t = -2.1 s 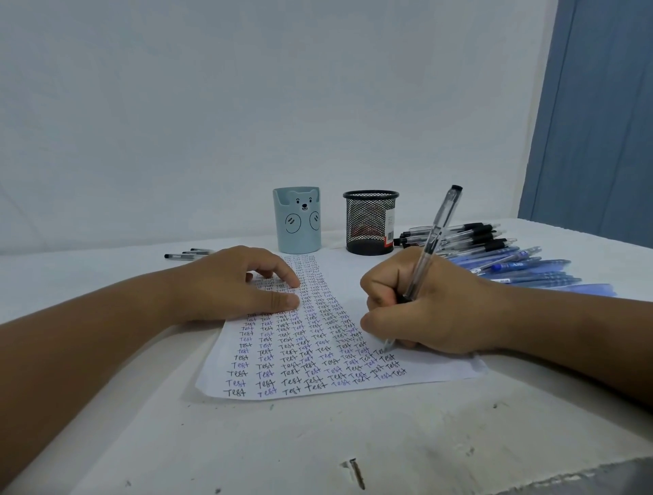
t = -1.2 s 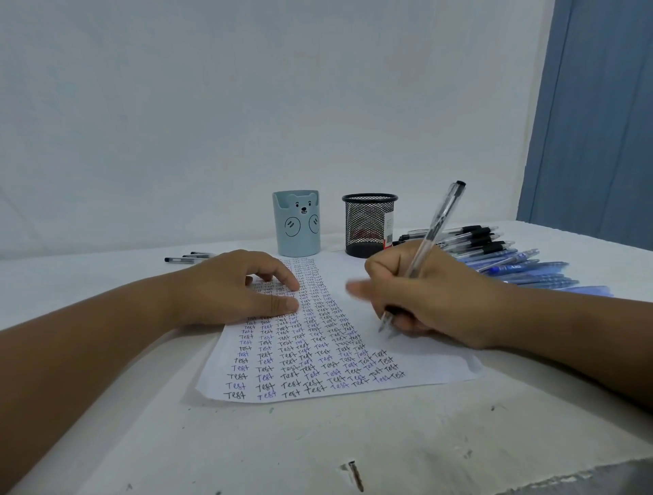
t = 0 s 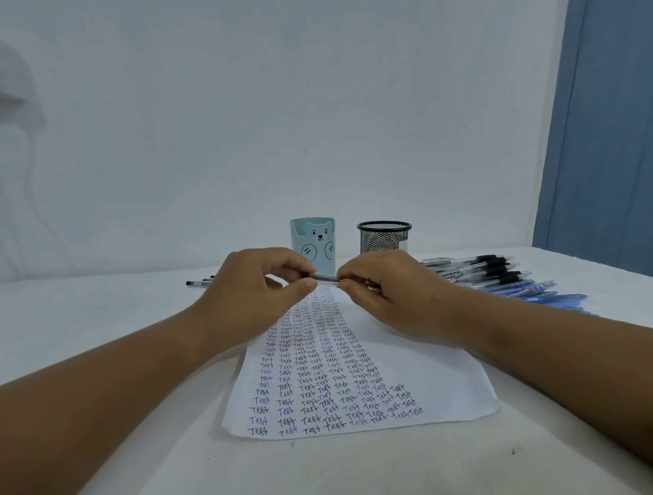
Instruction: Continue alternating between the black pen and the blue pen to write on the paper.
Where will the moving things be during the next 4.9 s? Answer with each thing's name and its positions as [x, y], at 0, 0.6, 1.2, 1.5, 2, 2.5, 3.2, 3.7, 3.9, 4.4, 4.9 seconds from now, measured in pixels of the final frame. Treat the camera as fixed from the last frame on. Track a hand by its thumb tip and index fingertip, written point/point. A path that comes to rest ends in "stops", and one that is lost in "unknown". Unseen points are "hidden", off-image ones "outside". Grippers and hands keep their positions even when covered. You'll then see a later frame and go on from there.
clear pen with black grip: [333, 279] [360, 276] [449, 258] [440, 262] [440, 262] [440, 262] [440, 262] [440, 262] [440, 262] [440, 262] hidden
clear pen with black grip: hidden hidden hidden hidden hidden [243, 282] [260, 253] [295, 262] [297, 252] [308, 246] [347, 241]
left hand: [314, 283]/[316, 273] [324, 286]/[330, 279] [321, 291]/[327, 285] [322, 293]/[327, 287] [306, 286]/[312, 279] [236, 286]/[247, 264] [259, 253]/[276, 254] [247, 243]/[261, 252] [246, 236]/[271, 238] [259, 230]/[303, 242] [284, 222]/[329, 253]
right hand: [340, 280]/[349, 295] [372, 273]/[359, 270] [467, 251]/[448, 251] [466, 258]/[454, 258] [395, 261]/[379, 261] [315, 322]/[296, 312] [310, 292]/[297, 267] [330, 270]/[329, 273] [332, 264]/[328, 268] [341, 257]/[331, 261] [356, 272]/[358, 278]

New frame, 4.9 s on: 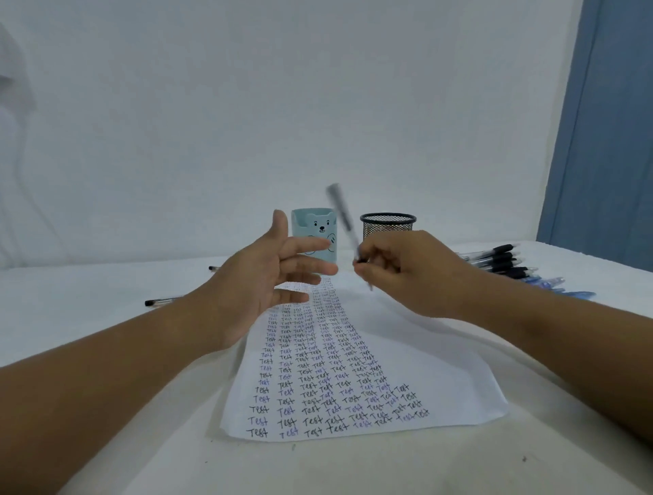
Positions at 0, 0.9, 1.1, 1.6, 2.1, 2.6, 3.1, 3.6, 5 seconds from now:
clear pen with black grip: [351, 235] [440, 300] [442, 300] [443, 297] [446, 298] [446, 296] [452, 283] [354, 227] [454, 259]
left hand: [286, 214]/[332, 247] [349, 337]/[351, 314] [348, 333]/[351, 314] [343, 334]/[344, 322] [346, 335]/[347, 318] [347, 334]/[344, 321] [346, 332]/[343, 318] [347, 331]/[348, 315] [316, 295]/[321, 295]
right hand: [360, 267]/[362, 273] [378, 345]/[420, 349] [381, 345]/[421, 346] [381, 341]/[422, 343] [382, 344]/[422, 342] [388, 345]/[430, 341] [376, 283]/[418, 328] [352, 236]/[355, 237] [473, 251]/[455, 252]

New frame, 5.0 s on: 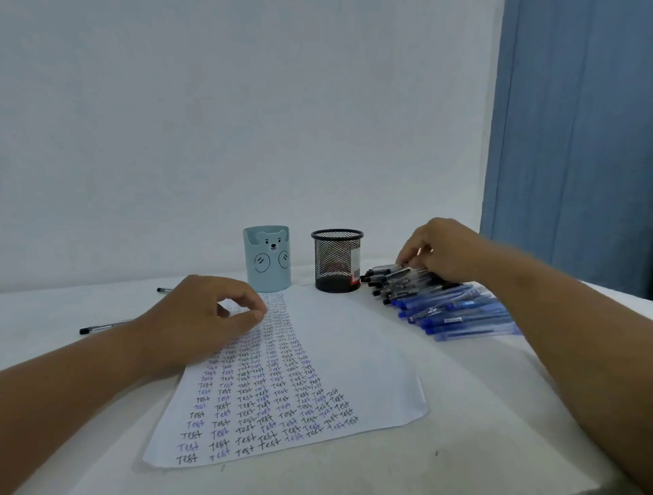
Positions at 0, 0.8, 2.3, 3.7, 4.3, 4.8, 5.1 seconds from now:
clear pen with black grip: [117, 326] [179, 311] [254, 281] [262, 266] [323, 292] [340, 329] [334, 332]
left hand: [264, 312]/[268, 312] [185, 320]/[196, 310] [226, 256]/[252, 265] [210, 228]/[268, 268] [278, 323]/[276, 309] stops
right hand: [414, 262]/[398, 264] [307, 313]/[293, 314] [315, 281]/[312, 291] [303, 288]/[298, 294] [299, 311]/[313, 329] [297, 351]/[334, 359] [303, 351]/[343, 357]

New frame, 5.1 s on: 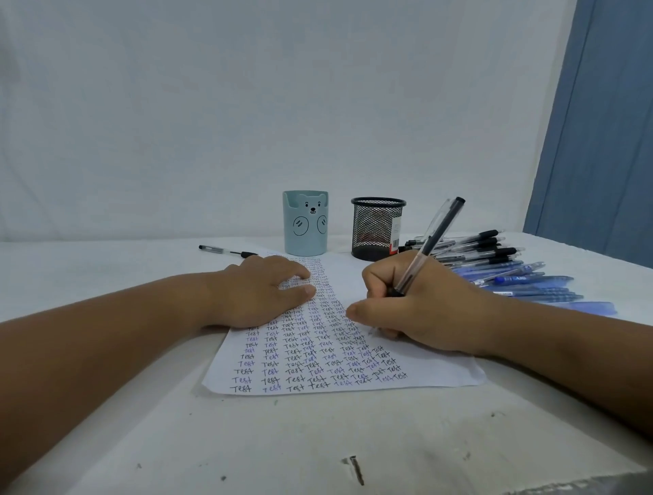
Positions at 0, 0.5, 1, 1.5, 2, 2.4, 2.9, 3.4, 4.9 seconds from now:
clear pen with black grip: [417, 263] [416, 265] [416, 266] [416, 264] [416, 263] [419, 261] [418, 262] [366, 241] [457, 245]
left hand: [318, 285]/[315, 273] [318, 285]/[316, 273] [318, 285]/[316, 273] [318, 285]/[316, 273] [317, 286]/[315, 274] [318, 285]/[316, 273] [317, 285]/[315, 273] [317, 284]/[315, 272] [342, 299]/[329, 296]
right hand: [346, 308]/[388, 316] [352, 317]/[393, 324] [352, 319]/[393, 322] [356, 316]/[399, 319] [359, 315]/[403, 314] [363, 310]/[405, 309] [358, 312]/[402, 312] [363, 249]/[361, 250] [485, 244]/[462, 241]

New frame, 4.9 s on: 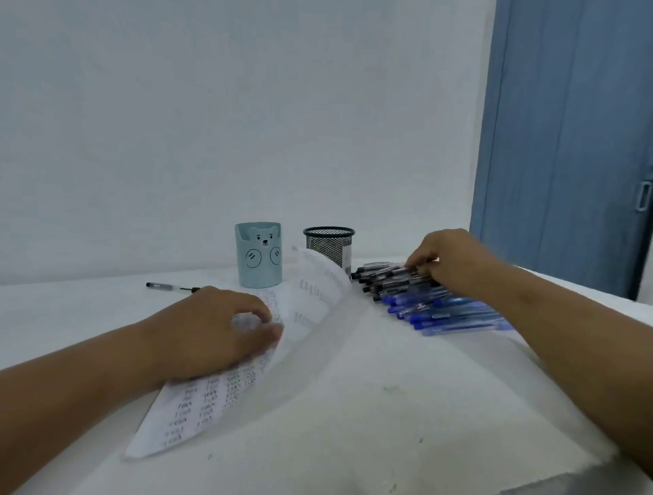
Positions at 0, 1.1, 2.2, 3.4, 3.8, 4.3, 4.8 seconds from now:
clear pen with black grip: [179, 288] [181, 288] [275, 255] [313, 274] [335, 287] [342, 291] [341, 295]
left hand: [288, 335]/[279, 331] [180, 289]/[197, 270] [234, 229]/[266, 246] [297, 318]/[295, 322] [294, 319]/[295, 318] [289, 319]/[297, 313] [289, 317]/[298, 312]
right hand: [427, 269]/[408, 267] [261, 331]/[255, 329] [303, 265]/[294, 270] [287, 300]/[284, 318] [279, 336]/[308, 345] [301, 343]/[329, 345] [299, 352]/[327, 350]

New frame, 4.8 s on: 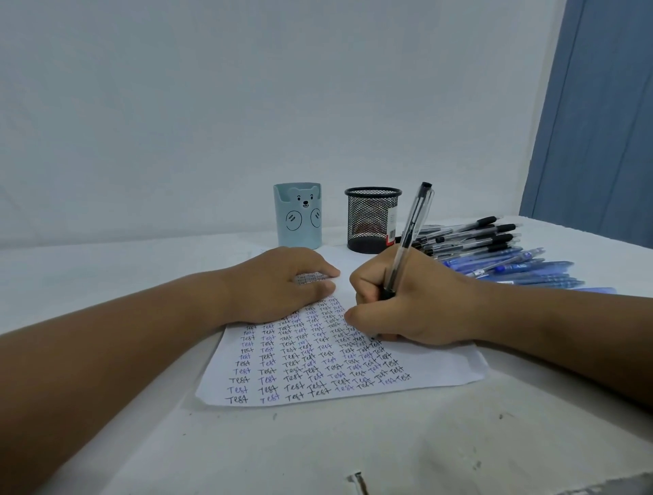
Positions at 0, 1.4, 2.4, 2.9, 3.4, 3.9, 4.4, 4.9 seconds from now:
clear pen with black grip: [401, 257] [402, 255] [403, 255] [403, 255] [403, 255] [407, 249] [380, 204] [372, 218]
right hand: [351, 316]/[386, 315] [352, 312]/[389, 312] [355, 311]/[394, 304] [356, 307]/[393, 305] [357, 307]/[395, 304] [341, 290]/[391, 302] [374, 208]/[362, 233] [368, 221]/[349, 230]

